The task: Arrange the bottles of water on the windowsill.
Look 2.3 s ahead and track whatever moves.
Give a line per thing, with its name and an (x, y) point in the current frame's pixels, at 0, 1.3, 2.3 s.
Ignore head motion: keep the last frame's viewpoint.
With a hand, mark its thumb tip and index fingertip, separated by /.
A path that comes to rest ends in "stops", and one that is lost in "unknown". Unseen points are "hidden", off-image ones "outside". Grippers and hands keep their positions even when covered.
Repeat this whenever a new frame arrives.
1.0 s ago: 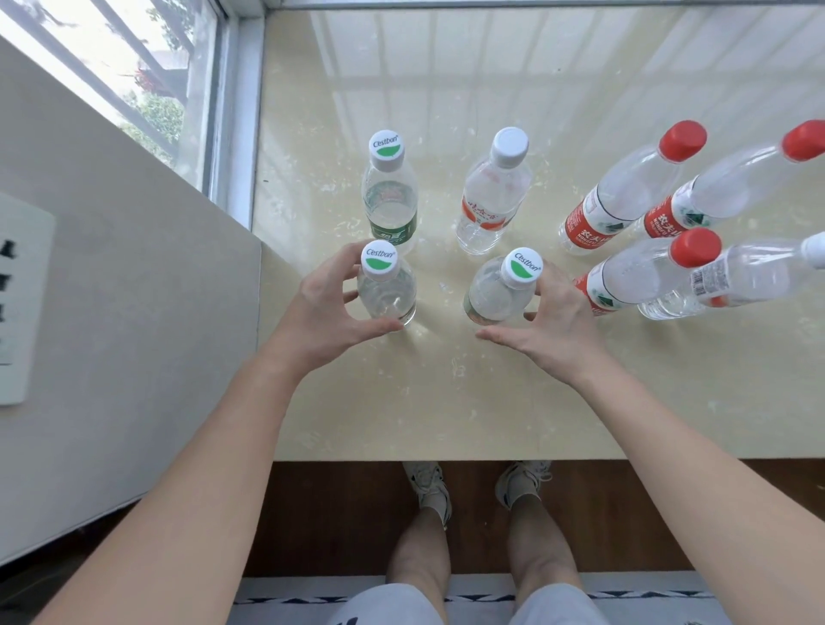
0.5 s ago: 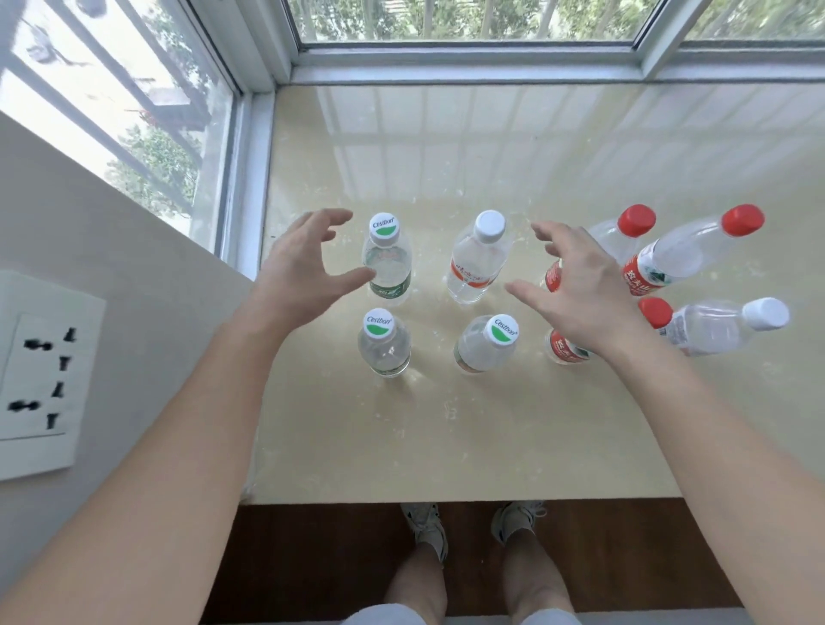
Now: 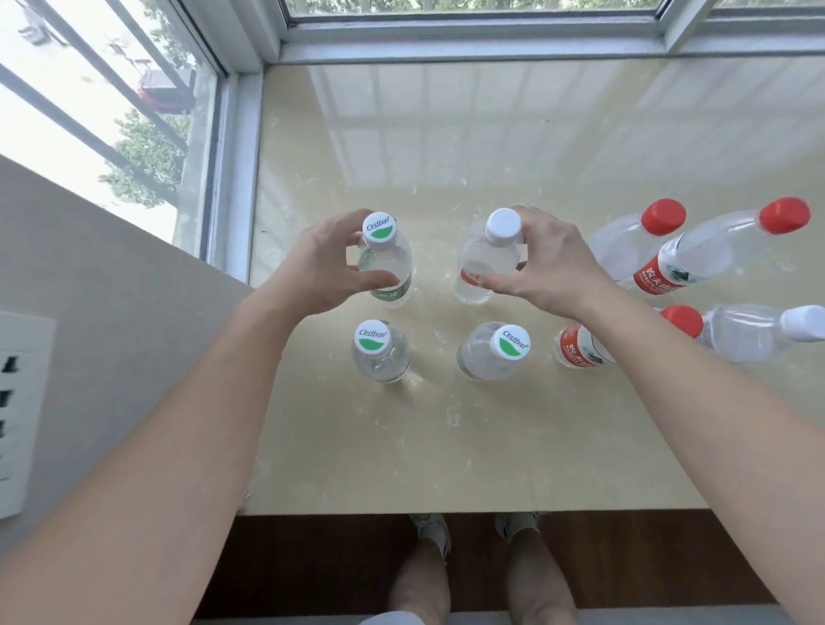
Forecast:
red-capped bottle: (709, 249) (709, 249) (785, 230)
left hand: (393, 279)/(388, 229) (475, 241)/(465, 148) (669, 256)/(656, 215)
right hand: (472, 280)/(485, 237) (740, 211)/(736, 121) (718, 265)/(719, 216)

